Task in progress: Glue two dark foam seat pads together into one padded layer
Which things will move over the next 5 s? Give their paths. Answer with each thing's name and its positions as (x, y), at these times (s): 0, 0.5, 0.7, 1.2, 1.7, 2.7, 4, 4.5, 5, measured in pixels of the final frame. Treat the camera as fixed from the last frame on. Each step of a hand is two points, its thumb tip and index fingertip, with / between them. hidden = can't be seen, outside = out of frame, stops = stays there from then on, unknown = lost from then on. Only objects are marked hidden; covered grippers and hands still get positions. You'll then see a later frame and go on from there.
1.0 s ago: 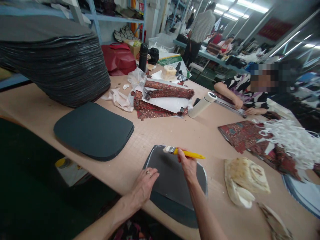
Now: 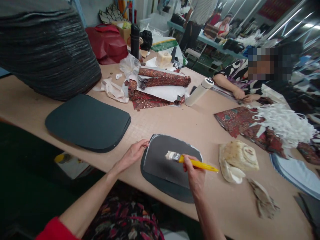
yellow-handled glue brush: (191, 162) (161, 171) (165, 179) (180, 182) (178, 180) (194, 184) (274, 225) outside (288, 199)
dark grey foam seat pad: (171, 160) (171, 160) (171, 160) (171, 160) (171, 160) (171, 160) (171, 160) (178, 158) (212, 147)
left hand: (144, 146)/(151, 141) (143, 157)/(153, 148) (142, 157)/(153, 148) (143, 162)/(155, 148) (144, 161)/(156, 148) (144, 161)/(156, 147) (169, 173)/(175, 161) (166, 174)/(177, 167) (200, 139)/(201, 140)
right hand: (186, 156)/(183, 156) (155, 170)/(154, 168) (160, 175)/(159, 175) (176, 177)/(173, 180) (175, 175)/(172, 178) (192, 179)/(187, 183) (272, 217)/(258, 209) (284, 234)/(265, 215) (256, 191)/(267, 179)

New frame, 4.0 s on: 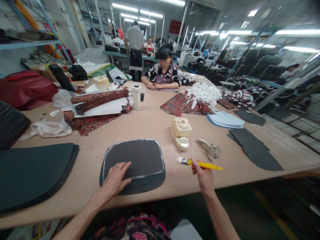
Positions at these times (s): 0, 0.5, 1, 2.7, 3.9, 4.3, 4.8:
yellow-handled glue brush: (198, 164) (205, 170) (189, 142) (191, 142) (169, 163) (168, 167) (168, 167)
dark grey foam seat pad: (134, 160) (134, 160) (132, 136) (165, 113) (135, 159) stops
left hand: (126, 177)/(130, 164) (123, 180)/(132, 167) (105, 136)/(106, 136) (116, 156)/(119, 152) (108, 170)/(94, 160) (108, 173)/(94, 161) (109, 173)/(96, 161)
right hand: (193, 159)/(192, 160) (199, 166)/(194, 161) (174, 148)/(179, 137) (177, 135)/(184, 131) (159, 165)/(164, 160) (159, 169)/(164, 164) (159, 169)/(163, 165)

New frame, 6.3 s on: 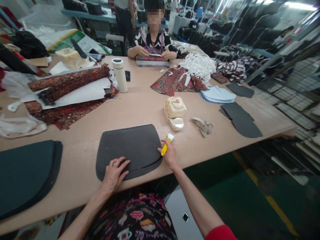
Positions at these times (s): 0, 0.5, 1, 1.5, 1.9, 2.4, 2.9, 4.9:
yellow-handled glue brush: (167, 144) (167, 144) (166, 142) (164, 145) (159, 151) (153, 149) (155, 146) hidden
dark grey foam seat pad: (130, 149) (129, 150) (128, 149) (128, 151) (126, 153) (125, 155) (126, 152) (134, 146)
left hand: (126, 169)/(129, 162) (127, 169)/(130, 161) (127, 168)/(130, 161) (127, 169)/(129, 163) (124, 169)/(127, 164) (123, 169)/(127, 163) (129, 148)/(132, 142) (148, 129)/(149, 131)
right hand: (159, 148)/(161, 141) (160, 147)/(161, 141) (160, 147)/(160, 141) (161, 149)/(158, 145) (154, 153)/(153, 150) (150, 151)/(147, 148) (149, 148)/(147, 146) unknown

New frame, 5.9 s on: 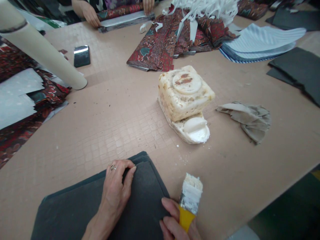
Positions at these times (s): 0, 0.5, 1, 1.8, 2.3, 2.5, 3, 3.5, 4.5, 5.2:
yellow-handled glue brush: (187, 212) (187, 212) (186, 212) (186, 219) (166, 206) (171, 203) (171, 204) (173, 203) (88, 231) (146, 187)
dark grey foam seat pad: (105, 217) (103, 220) (96, 229) outside outside outside stops
left hand: (133, 167)/(135, 170) (133, 168)/(134, 171) (132, 168)/(133, 166) outside outside/(12, 229) outside/(11, 228) outside/(82, 213) outside/(71, 206) outside/(65, 229) (96, 237)/(89, 214)
right hand: (170, 221)/(164, 221) (168, 221)/(163, 222) (167, 222)/(163, 223) (159, 235)/(168, 225) (141, 225)/(148, 211) (147, 222)/(155, 205) (145, 223)/(157, 203) (149, 217)/(157, 203) outside (131, 205)/(131, 195)

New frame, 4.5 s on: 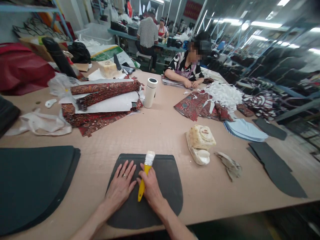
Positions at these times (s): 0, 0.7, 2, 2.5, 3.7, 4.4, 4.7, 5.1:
yellow-handled glue brush: (146, 174) (172, 171) (172, 178) (248, 186) (216, 172) stops
left hand: (135, 180)/(137, 167) (147, 179)/(150, 166) (145, 198)/(147, 183) (143, 201)/(146, 187) (141, 206)/(144, 194) (137, 154)/(145, 143) (137, 157)/(146, 145) (138, 159)/(145, 145)
right hand: (141, 179)/(138, 177) (167, 173)/(165, 171) (167, 186)/(165, 182) (257, 184)/(244, 177) (214, 176)/(208, 174) (151, 156)/(145, 151) stops

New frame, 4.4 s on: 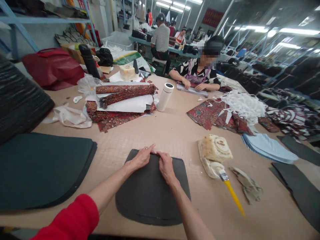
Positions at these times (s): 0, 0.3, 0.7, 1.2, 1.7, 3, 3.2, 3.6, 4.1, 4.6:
left hand: (147, 156)/(156, 146) (147, 158)/(157, 148) (148, 161)/(156, 148) (148, 162)/(156, 147) (149, 164)/(157, 152) (147, 169)/(148, 156) (137, 162)/(140, 151) (144, 162)/(149, 151) (178, 176)/(183, 166) (179, 166)/(181, 160)
right hand: (161, 160)/(156, 153) (162, 160)/(157, 153) (160, 162)/(158, 153) (160, 161)/(158, 154) (157, 176)/(156, 165) (154, 184)/(155, 170) (154, 183)/(154, 169) (182, 200)/(180, 188) (176, 204)/(172, 192) (186, 197)/(182, 188)

